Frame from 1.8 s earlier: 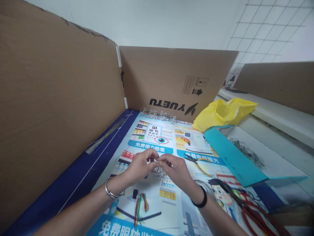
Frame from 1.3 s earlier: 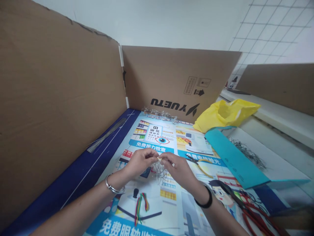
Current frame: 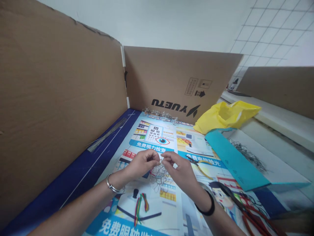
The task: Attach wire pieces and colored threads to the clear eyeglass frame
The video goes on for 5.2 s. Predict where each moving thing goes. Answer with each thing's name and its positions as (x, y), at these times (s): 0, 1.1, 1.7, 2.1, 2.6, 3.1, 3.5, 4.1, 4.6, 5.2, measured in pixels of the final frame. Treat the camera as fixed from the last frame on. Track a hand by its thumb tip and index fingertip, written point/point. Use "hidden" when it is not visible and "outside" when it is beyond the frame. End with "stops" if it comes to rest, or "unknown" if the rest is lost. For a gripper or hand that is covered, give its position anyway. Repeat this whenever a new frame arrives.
wire frame with red and yellow threads: (161, 174) (161, 177) (160, 176) (160, 174) (161, 178) (162, 181) (163, 181) (161, 179) stops
right hand: (165, 161)/(161, 156) (163, 163)/(160, 164) (164, 162)/(162, 166) (162, 169)/(160, 167) (165, 164)/(160, 163) (165, 164)/(161, 168) (164, 163)/(161, 165) (168, 168)/(166, 170) (168, 168)/(166, 170) (171, 167)/(169, 170)

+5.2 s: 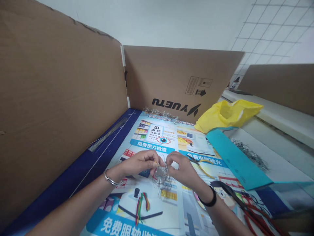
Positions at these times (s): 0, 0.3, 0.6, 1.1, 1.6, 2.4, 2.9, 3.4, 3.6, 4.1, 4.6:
right hand: (172, 167)/(170, 169) (170, 165)/(167, 168) (167, 164)/(164, 167) (165, 164)/(162, 168) (164, 162)/(162, 161) (164, 166)/(162, 168) (164, 162)/(163, 166) (162, 166)/(161, 171) (162, 167)/(160, 171) (165, 162)/(163, 165) (164, 162)/(161, 169)

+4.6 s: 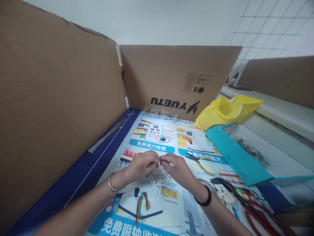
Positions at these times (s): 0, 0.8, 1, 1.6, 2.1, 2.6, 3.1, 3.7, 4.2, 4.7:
wire frame with red and yellow threads: (160, 176) (160, 176) (159, 174) (157, 176) (159, 174) (157, 173) (161, 169) (166, 166) (168, 169) (167, 170)
left hand: (155, 162)/(157, 167) (156, 159)/(156, 164) (155, 156)/(155, 161) (159, 163)/(159, 160) (155, 158)/(156, 162) (155, 158)/(155, 163) (153, 152)/(153, 156) (158, 158)/(156, 149) (161, 162)/(158, 150) (159, 162)/(161, 161)
right hand: (163, 161)/(160, 168) (165, 165)/(163, 166) (166, 167)/(165, 168) (166, 167)/(164, 169) (168, 166)/(167, 167) (169, 165)/(166, 168) (170, 157)/(170, 159) (175, 157)/(176, 158) (176, 156)/(177, 156) (178, 157)/(178, 158)

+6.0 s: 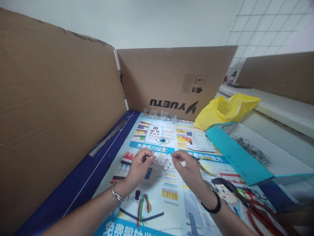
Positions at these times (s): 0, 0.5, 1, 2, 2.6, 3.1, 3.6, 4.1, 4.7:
left hand: (153, 156)/(153, 159) (151, 157)/(152, 158) (154, 159)/(155, 161) (154, 160)/(152, 159) (155, 161)/(154, 162) (153, 162)/(159, 157) (157, 164)/(157, 156) (156, 164)/(154, 155) (152, 159)/(153, 155)
right hand: (175, 158)/(172, 157) (164, 169)/(165, 165) (169, 161)/(169, 166) (173, 158)/(173, 164) (175, 156)/(175, 163) (174, 158)/(175, 165) (173, 159)/(173, 166) (171, 161)/(172, 168) (178, 153)/(179, 160)

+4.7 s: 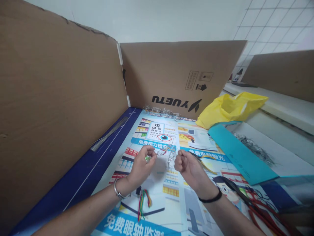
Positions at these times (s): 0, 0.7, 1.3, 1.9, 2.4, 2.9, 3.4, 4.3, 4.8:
left hand: (154, 155)/(154, 151) (155, 160)/(160, 162) (155, 160)/(162, 147) (154, 158)/(160, 147) (154, 157)/(161, 148) (157, 159)/(161, 158) (158, 160)/(162, 160) (159, 164)/(165, 164) (160, 163)/(165, 163)
right hand: (181, 150)/(181, 157) (176, 154)/(176, 153) (170, 160)/(173, 149) (171, 162)/(171, 152) (174, 162)/(174, 151) (176, 164)/(177, 161) (177, 164)/(176, 161) (178, 164)/(178, 158) (173, 164)/(176, 161)

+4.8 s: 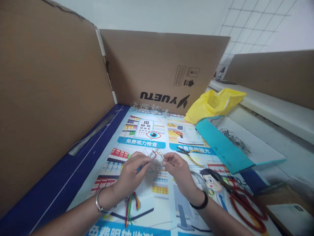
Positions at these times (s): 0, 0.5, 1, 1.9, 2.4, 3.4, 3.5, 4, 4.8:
left hand: (149, 163)/(154, 162) (160, 169)/(161, 164) (150, 162)/(152, 162) (144, 157)/(148, 157) (146, 159)/(149, 161) (148, 163)/(153, 162) stops
right hand: (162, 162)/(165, 158) (159, 167)/(160, 156) (162, 168)/(162, 157) (162, 170)/(165, 170) (162, 168)/(158, 160) (166, 166)/(162, 161) (166, 166)/(162, 164) (166, 166)/(163, 165) (167, 165)/(165, 162)

